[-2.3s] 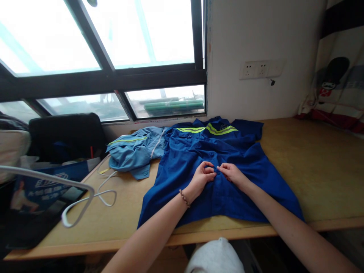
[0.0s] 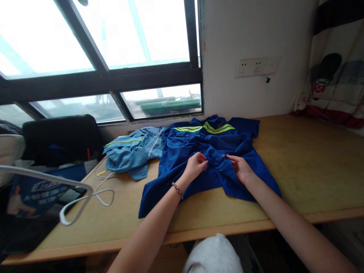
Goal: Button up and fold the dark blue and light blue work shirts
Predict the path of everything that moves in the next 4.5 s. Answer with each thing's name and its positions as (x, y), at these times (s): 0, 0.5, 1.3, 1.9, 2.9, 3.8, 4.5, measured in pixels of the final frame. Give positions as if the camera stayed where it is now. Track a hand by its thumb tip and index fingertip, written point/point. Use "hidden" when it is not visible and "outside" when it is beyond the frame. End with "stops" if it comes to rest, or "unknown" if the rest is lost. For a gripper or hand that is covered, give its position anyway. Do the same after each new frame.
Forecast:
dark blue work shirt: (210, 155) (211, 156) (211, 157) (211, 156) (211, 155) (212, 155) (210, 164)
left hand: (210, 163)/(209, 161) (221, 177)/(215, 177) (215, 168)/(212, 168) (216, 165)/(213, 168) (215, 165)/(208, 161) (210, 157)/(207, 161) (154, 223)/(149, 204)
right hand: (227, 156)/(224, 158) (224, 158)/(220, 159) (218, 167)/(216, 167) (215, 170)/(216, 170) (217, 163)/(218, 170) (217, 160)/(221, 170) (255, 198)/(251, 179)

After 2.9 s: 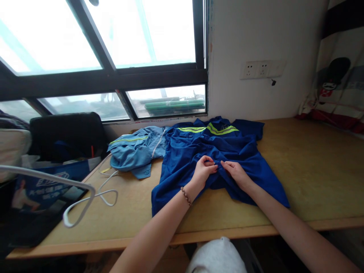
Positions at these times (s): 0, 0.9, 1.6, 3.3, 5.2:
dark blue work shirt: (216, 156) (216, 156) (214, 165) (230, 196) (228, 183)
left hand: (220, 166)/(212, 162) (215, 158)/(211, 162) (157, 222)/(152, 203) (162, 237)/(164, 223) (200, 153)/(195, 148)
right hand: (222, 164)/(223, 171) (222, 162)/(225, 171) (259, 201)/(256, 181) (314, 199)/(311, 196) unknown

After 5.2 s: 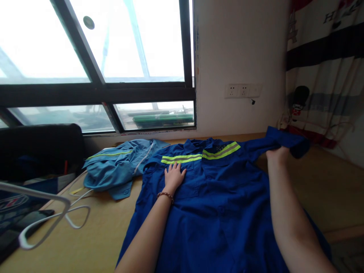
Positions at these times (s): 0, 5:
left hand: (186, 169)/(181, 164) (168, 162)/(164, 158)

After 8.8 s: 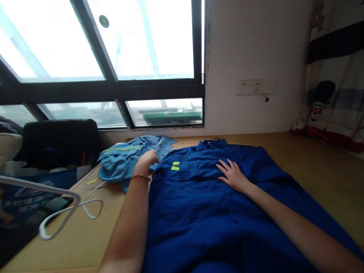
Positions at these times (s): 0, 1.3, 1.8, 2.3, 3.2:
left hand: (161, 164)/(158, 163) (154, 174)/(149, 181) unknown
right hand: (219, 177)/(216, 166) (223, 177)/(220, 167) (223, 178)/(221, 168) (223, 177)/(221, 168) (266, 154)/(275, 149)

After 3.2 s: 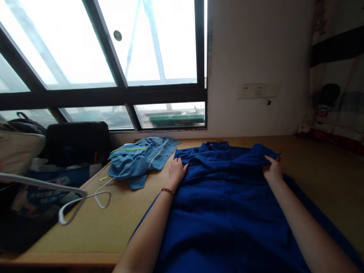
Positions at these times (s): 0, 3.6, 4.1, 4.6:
right hand: (265, 156)/(275, 152) (266, 156)/(267, 155) (261, 161)/(263, 156) (263, 161)/(262, 159)

